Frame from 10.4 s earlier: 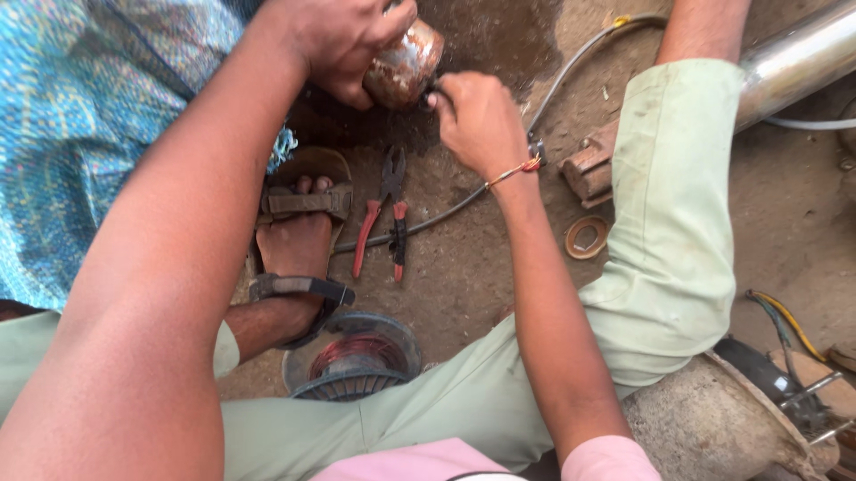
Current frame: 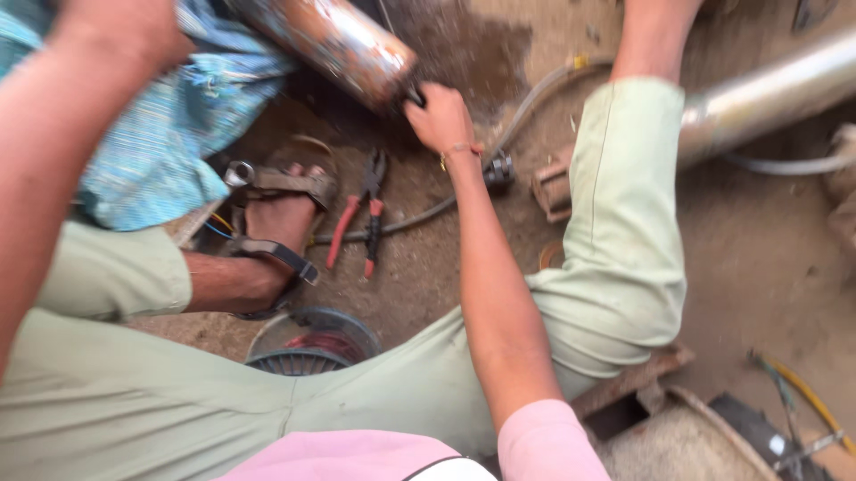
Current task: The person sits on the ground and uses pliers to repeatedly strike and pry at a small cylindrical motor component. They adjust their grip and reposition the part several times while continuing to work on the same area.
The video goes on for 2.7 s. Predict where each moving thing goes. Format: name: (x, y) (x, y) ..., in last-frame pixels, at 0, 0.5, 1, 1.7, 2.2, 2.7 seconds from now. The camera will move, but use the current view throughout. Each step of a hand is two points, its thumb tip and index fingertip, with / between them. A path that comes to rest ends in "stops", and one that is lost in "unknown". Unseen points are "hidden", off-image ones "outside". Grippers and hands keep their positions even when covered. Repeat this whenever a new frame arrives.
rusty steel cylindrical motor: (334, 43) (360, 43) (363, 47) (355, 38) (321, 83) (291, 80)
blue woven plastic sack: (160, 134) outside outside outside (191, 51) (205, 114)
left hand: (187, 43)/(166, 12) (141, 57)/(147, 19) outside outside unknown
right hand: (408, 99)/(422, 99) (419, 83)/(437, 72) (387, 111)/(418, 26) (367, 97)/(394, 35) (364, 159)/(393, 113) (317, 151)/(345, 54)

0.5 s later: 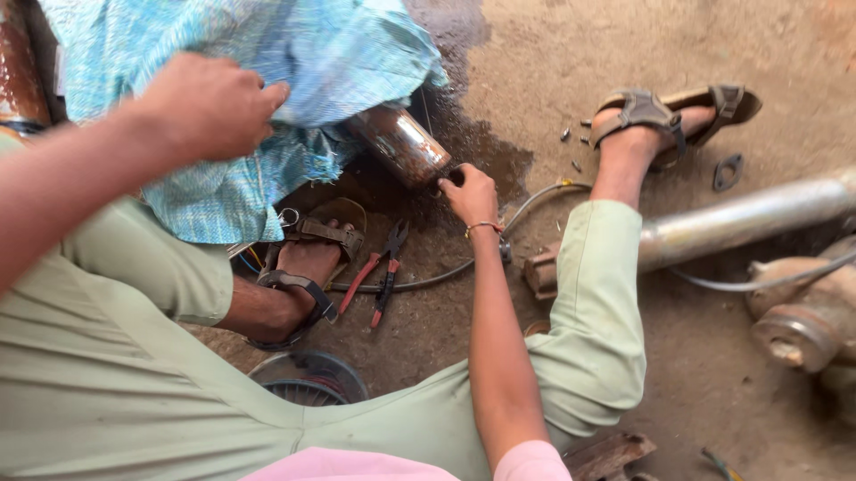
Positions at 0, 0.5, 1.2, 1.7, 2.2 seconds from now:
rusty steel cylindrical motor: (400, 144) (405, 148) (398, 140) (367, 167) (344, 160)
blue woven plastic sack: (274, 87) (255, 75) (262, 82) (261, 125) (260, 173)
left hand: (248, 124)/(259, 100) (250, 39)/outside (329, 98)/(353, 65) unknown
right hand: (441, 181)/(455, 175) (413, 196)/(450, 141) (398, 183)/(428, 144) (388, 230)/(420, 199) (351, 217)/(391, 150)

